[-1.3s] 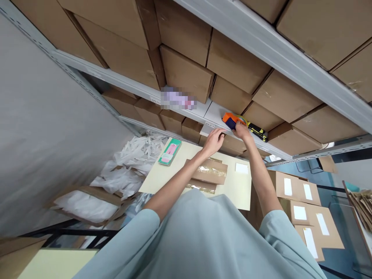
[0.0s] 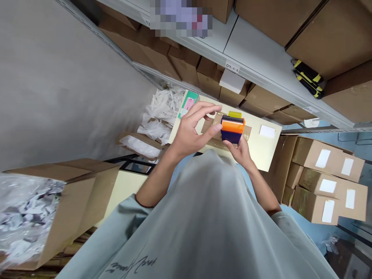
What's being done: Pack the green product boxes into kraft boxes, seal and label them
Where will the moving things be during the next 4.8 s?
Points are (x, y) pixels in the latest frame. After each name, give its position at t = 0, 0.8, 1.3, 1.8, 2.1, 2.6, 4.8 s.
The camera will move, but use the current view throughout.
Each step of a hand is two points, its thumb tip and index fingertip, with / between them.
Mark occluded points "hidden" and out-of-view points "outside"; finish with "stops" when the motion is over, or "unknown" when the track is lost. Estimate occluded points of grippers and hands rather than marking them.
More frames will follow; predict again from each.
orange and blue tape dispenser: (232, 129) (243, 137) (249, 142) (240, 146) (235, 133) (231, 131) (262, 146)
left hand: (221, 127)/(222, 109) (242, 140)/(236, 135) (232, 150)/(237, 150) (206, 127)/(204, 130) (208, 123)/(207, 125) (208, 124)/(207, 125) (214, 128)/(212, 127)
right hand: (223, 141)/(224, 130) (236, 150)/(238, 145) (243, 152)/(242, 152) (242, 154)/(246, 153) (238, 142)/(241, 141) (232, 139)/(238, 138) (253, 151)/(255, 149)

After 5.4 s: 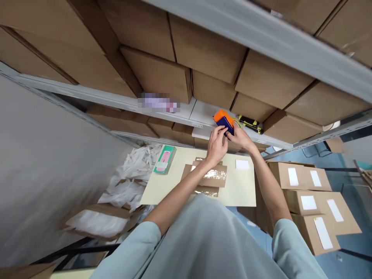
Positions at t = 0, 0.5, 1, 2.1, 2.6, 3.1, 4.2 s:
orange and blue tape dispenser: (225, 122) (215, 116) (218, 118) stops
small kraft box: (206, 175) (206, 175) (208, 176) (209, 168) (207, 169) (205, 178) (211, 180)
left hand: (225, 138)/(229, 128) (216, 143)/(217, 132) (193, 174)/(192, 171) (187, 186)/(191, 180) (189, 164)/(192, 162) (177, 174)/(187, 176) (199, 186)/(185, 174)
right hand: (227, 133)/(228, 128) (217, 122)/(219, 115) (220, 173)/(227, 169) (224, 188)/(221, 181) unknown

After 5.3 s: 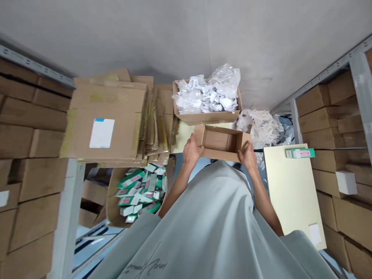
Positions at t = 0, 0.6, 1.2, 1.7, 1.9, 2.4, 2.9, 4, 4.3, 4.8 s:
small kraft box: (222, 143) (206, 126) (200, 124) stops
crumpled white paper wad: hidden hidden hidden (212, 115) (212, 123) (215, 129) (204, 128) stops
crumpled white paper wad: hidden hidden hidden hidden hidden hidden hidden (214, 104) (215, 118) (214, 127)
left hand: (201, 146)/(193, 133) (193, 128)/(185, 117) (213, 118)/(213, 110) (223, 128)/(206, 100) (219, 126)/(218, 121) (217, 131)/(217, 133) (212, 118)/(211, 115) (209, 113)/(207, 107) (212, 119)/(212, 114) (192, 119)/(192, 115)
right hand: (240, 150)/(247, 140) (230, 114)/(236, 104) (228, 109)/(226, 109) (221, 119)/(222, 122) (216, 120)/(216, 126) (222, 128)/(219, 129) (214, 104)/(217, 102) (213, 105)/(217, 104) (214, 119)/(213, 117) (218, 127)/(217, 121)

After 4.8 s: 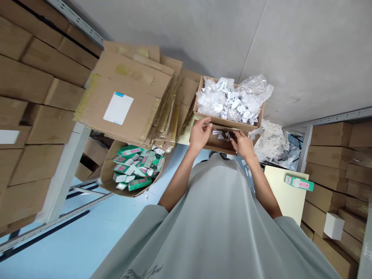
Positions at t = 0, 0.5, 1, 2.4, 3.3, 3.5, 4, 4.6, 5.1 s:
small kraft box: (221, 138) (221, 138) (221, 138) (285, 213) (311, 250) (305, 242) (303, 236) (316, 246) (293, 230)
green and pink product box: (299, 183) (299, 183) (299, 183) (299, 183) (299, 183) (299, 183) (299, 183) (325, 210) (295, 235)
crumpled white paper wad: (219, 134) (219, 134) (219, 134) (277, 197) (309, 239) (303, 233) (302, 226) (302, 226) hidden
crumpled white paper wad: (228, 136) hidden hidden (279, 209) (309, 252) (301, 247) (302, 240) (302, 240) hidden
crumpled white paper wad: hidden (217, 103) (207, 132) (272, 199) (305, 240) (298, 234) (298, 227) (298, 227) hidden
left hand: (210, 124)/(211, 118) (218, 109)/(219, 100) (207, 137)/(208, 129) (266, 181)/(267, 179) (300, 212)/(301, 210) (299, 211)/(299, 211) (294, 193)/(301, 182) (312, 210)/(321, 201) (295, 222)/(303, 230)
right hand: (232, 138)/(232, 131) (229, 130)/(228, 125) (223, 140)/(221, 137) (286, 233)/(282, 233) outside/(300, 277) (301, 270)/(296, 269) (312, 270)/(304, 265) outside/(320, 275) (295, 256)/(306, 251)

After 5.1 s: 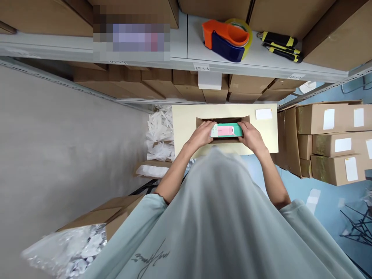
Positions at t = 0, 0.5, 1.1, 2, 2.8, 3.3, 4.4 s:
small kraft box: (224, 129) (224, 129) (224, 129) (149, 235) (126, 272) (128, 269) (128, 269)
green and pink product box: (226, 130) (224, 129) (223, 128) (145, 239) outside stops
crumpled white paper wad: hidden hidden hidden hidden hidden outside (117, 271)
left hand: (210, 137)/(218, 124) (214, 135)/(218, 126) (200, 131)/(199, 132) (139, 269)/(143, 267) outside outside outside
right hand: (241, 137)/(236, 122) (236, 131)/(233, 125) (247, 128)/(247, 131) (154, 216)/(160, 210) outside/(83, 272) outside/(65, 278) (115, 278)/(123, 266)

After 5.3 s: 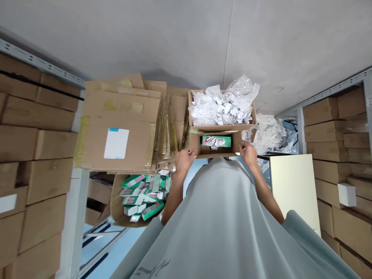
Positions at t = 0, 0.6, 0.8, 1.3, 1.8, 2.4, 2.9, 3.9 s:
small kraft box: (216, 143) (255, 173) (276, 187) (311, 214) (316, 217) (316, 217) (315, 214) (338, 231)
green and pink product box: (216, 141) (257, 170) (279, 187) (320, 220) (332, 228) (332, 228) hidden hidden
crumpled white paper wad: (210, 142) (246, 162) (262, 177) (300, 201) (305, 205) hidden hidden hidden
crumpled white paper wad: (220, 143) (253, 170) (268, 186) (302, 212) (304, 215) hidden hidden hidden
left hand: (195, 150)/(192, 154) (235, 162)/(229, 164) (259, 170)/(253, 172) (300, 192)/(293, 191) (306, 196)/(306, 192) (305, 202)/(312, 195) (307, 196)/(307, 195) outside
right hand: (240, 146)/(240, 148) (270, 190)/(267, 193) (286, 206)/(282, 208) (314, 234)/(310, 234) (326, 228)/(325, 227) (324, 229)/(313, 223) (312, 226)/(309, 222) outside

